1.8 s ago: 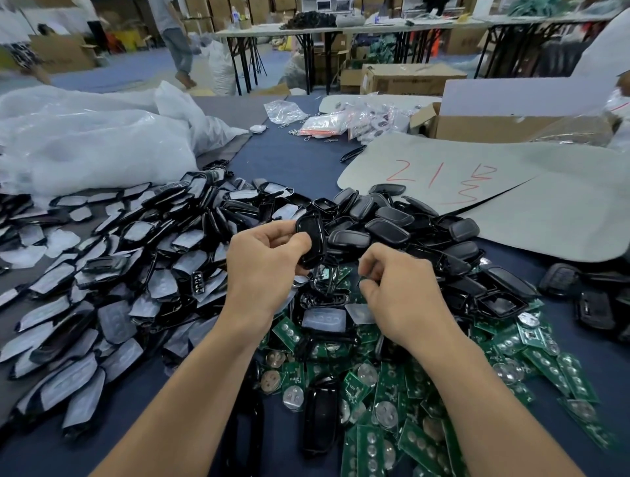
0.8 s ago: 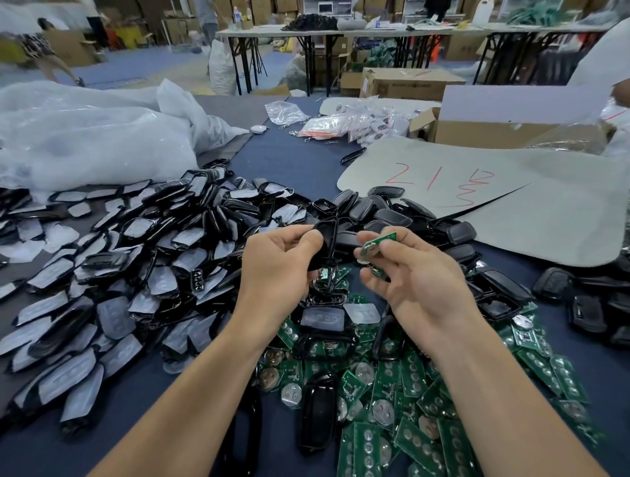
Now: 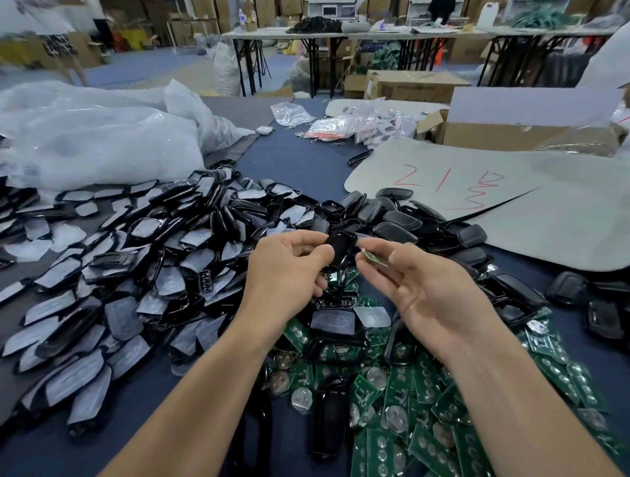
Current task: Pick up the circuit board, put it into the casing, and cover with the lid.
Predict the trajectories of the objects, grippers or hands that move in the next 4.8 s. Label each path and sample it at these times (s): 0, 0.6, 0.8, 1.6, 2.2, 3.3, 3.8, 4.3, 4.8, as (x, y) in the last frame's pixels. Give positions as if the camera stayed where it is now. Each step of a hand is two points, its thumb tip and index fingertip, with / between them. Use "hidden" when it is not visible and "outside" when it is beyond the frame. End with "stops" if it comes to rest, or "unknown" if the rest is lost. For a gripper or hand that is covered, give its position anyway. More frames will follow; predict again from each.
black key fob casing: (340, 249) (358, 249) (360, 249) (361, 254) (349, 253) (183, 192) (196, 193) (314, 223) (318, 244)
green circuit board: (375, 258) (385, 258) (364, 262) (366, 263) (350, 260) (184, 193) (197, 193) (315, 224) (318, 246)
black key fob lid: hidden hidden hidden hidden hidden hidden (272, 261) (362, 257) (365, 259)
left hand: (328, 249)/(327, 238) (339, 266)/(342, 252) (343, 269)/(352, 256) (359, 274)/(361, 254) (347, 271)/(360, 252) (204, 203)/(199, 202) (216, 206)/(210, 204) (321, 239)/(322, 225) (344, 261)/(325, 270)
right hand: (379, 262)/(369, 254) (381, 254)/(390, 244) (372, 260)/(376, 254) (364, 257)/(376, 255) (359, 265)/(358, 243) (303, 218)/(299, 204) (293, 250)/(283, 256) (378, 257)/(370, 259) (382, 255)/(374, 247)

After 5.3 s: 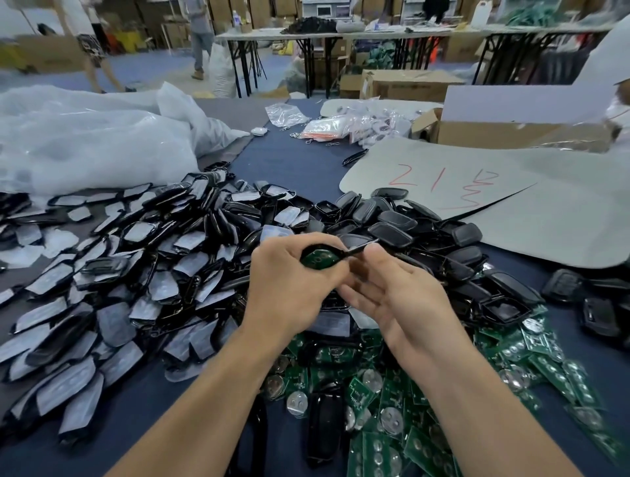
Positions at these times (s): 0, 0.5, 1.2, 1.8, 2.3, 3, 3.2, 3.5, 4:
black key fob casing: (321, 256) (315, 244) (329, 253) (353, 251) (354, 253) (358, 262) (364, 263) (360, 263) (354, 245)
green circuit board: (320, 259) (315, 245) (329, 249) hidden hidden hidden hidden hidden hidden
black key fob lid: (358, 248) (384, 240) (351, 256) (358, 251) (359, 253) (360, 262) (365, 262) (361, 262) (356, 244)
left hand: (347, 261)/(352, 249) (349, 250)/(355, 242) (335, 248)/(338, 227) (357, 266)/(367, 241) (367, 269)/(369, 240) (348, 253)/(362, 239) (353, 253)/(363, 243) (350, 254)/(358, 241) (362, 254)/(371, 237)
right hand: (363, 249)/(350, 259) (381, 247)/(376, 240) (346, 273)/(340, 243) (354, 274)/(343, 248) (350, 279)/(342, 251) (371, 265)/(361, 250) (371, 266)/(367, 248) (364, 268)/(357, 253) (355, 269)/(350, 250)

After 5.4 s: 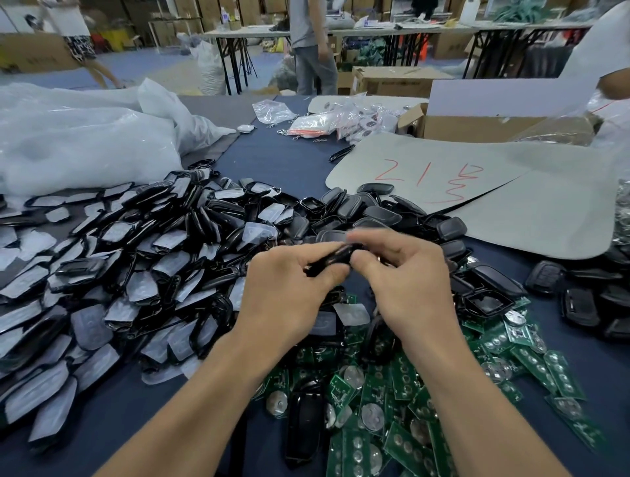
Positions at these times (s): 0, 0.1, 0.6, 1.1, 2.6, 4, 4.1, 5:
black key fob casing: (333, 260) (333, 260) (334, 258) (343, 256) (338, 248) stops
black key fob lid: (333, 258) (333, 258) (334, 257) (343, 256) (339, 246) stops
left hand: (346, 264)/(353, 230) (348, 268)/(353, 238) (357, 275)/(352, 232) (364, 284)/(354, 229) (353, 256)/(357, 234) (331, 255)/(335, 227) (328, 259)/(336, 229) (322, 258)/(338, 226)
right hand: (355, 254)/(348, 227) (352, 256)/(344, 242) (356, 245)/(347, 247) (362, 245)/(348, 247) (352, 267)/(343, 241) (332, 274)/(338, 250) (332, 276)/(339, 248) (325, 277)/(338, 245)

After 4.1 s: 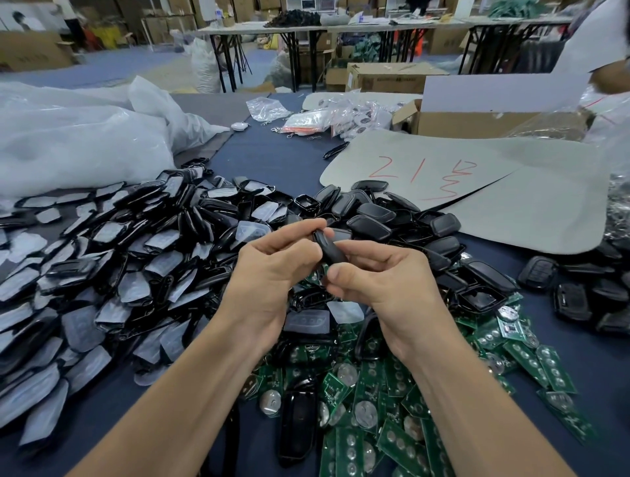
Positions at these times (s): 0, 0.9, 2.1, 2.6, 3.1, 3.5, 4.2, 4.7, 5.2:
black key fob casing: (329, 250) (328, 249) (323, 252) (320, 261) (323, 264) (323, 255) (322, 251) (333, 249) (332, 235)
black key fob lid: (331, 249) (330, 248) (323, 250) (320, 260) (323, 263) (323, 253) (322, 249) (333, 247) (334, 235)
left hand: (320, 256)/(328, 227) (315, 256)/(330, 223) (331, 261)/(335, 240) (329, 264)/(329, 265) (341, 267)/(335, 267) (335, 254)/(332, 247) (339, 253)/(331, 248) (333, 263)/(338, 237) (348, 260)/(337, 213)
right hand: (325, 274)/(331, 246) (318, 275)/(331, 243) (336, 260)/(334, 240) (335, 264)/(334, 243) (339, 266)/(341, 246) (345, 254)/(340, 245) (340, 262)/(336, 244) (350, 258)/(346, 234) (339, 263)/(324, 260)

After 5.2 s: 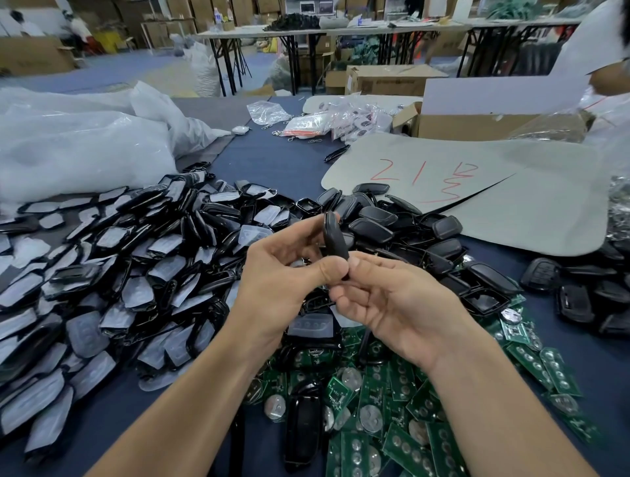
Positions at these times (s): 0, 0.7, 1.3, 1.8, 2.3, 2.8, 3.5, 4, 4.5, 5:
black key fob casing: (335, 239) (330, 240) (351, 250) (344, 253) (335, 259) (344, 249) (343, 255) (346, 261) (398, 264) hidden
black key fob lid: (337, 239) (332, 240) (351, 250) (344, 252) (335, 258) (344, 248) (345, 255) (348, 261) (398, 263) hidden
left hand: (350, 264)/(339, 217) (353, 265)/(342, 225) (344, 256)/(352, 221) (338, 257)/(347, 238) (338, 260)/(346, 251) (338, 264)/(342, 230) (348, 275)/(347, 221) (338, 282)/(346, 235) (319, 264)/(334, 241) (320, 270)/(331, 249)
right hand: (342, 267)/(327, 265) (335, 273)/(323, 249) (350, 270)/(355, 234) (345, 262)/(354, 252) (337, 273)/(349, 264) (347, 259)/(358, 249) (348, 257)/(334, 249) (344, 291)/(339, 254) (379, 268)/(378, 233) (411, 277)/(383, 256)

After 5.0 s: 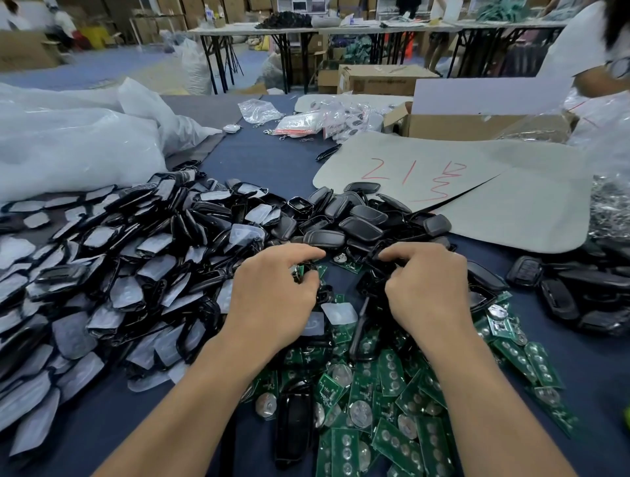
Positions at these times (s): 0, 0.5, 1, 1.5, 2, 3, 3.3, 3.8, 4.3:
black key fob casing: (324, 239) (319, 244) (334, 253) (242, 237) (251, 239) (255, 243) (279, 248) (297, 254) (299, 242)
green circuit board: hidden hidden hidden hidden hidden hidden (337, 263) (352, 259) (355, 249)
left hand: (311, 268)/(322, 248) (296, 271)/(307, 252) (330, 265)/(332, 228) (254, 216)/(261, 218) (234, 202)/(279, 224) (245, 232)/(285, 227) (272, 241)/(291, 226) (303, 250)/(303, 235) (298, 264)/(308, 220)
right hand: (401, 274)/(374, 254) (332, 254)/(310, 234) (337, 252)/(327, 265) (340, 264)/(319, 253) (310, 282)/(304, 260) (318, 275)/(312, 264) (348, 242)/(338, 238) (343, 265)/(342, 229) (353, 243)/(355, 231)

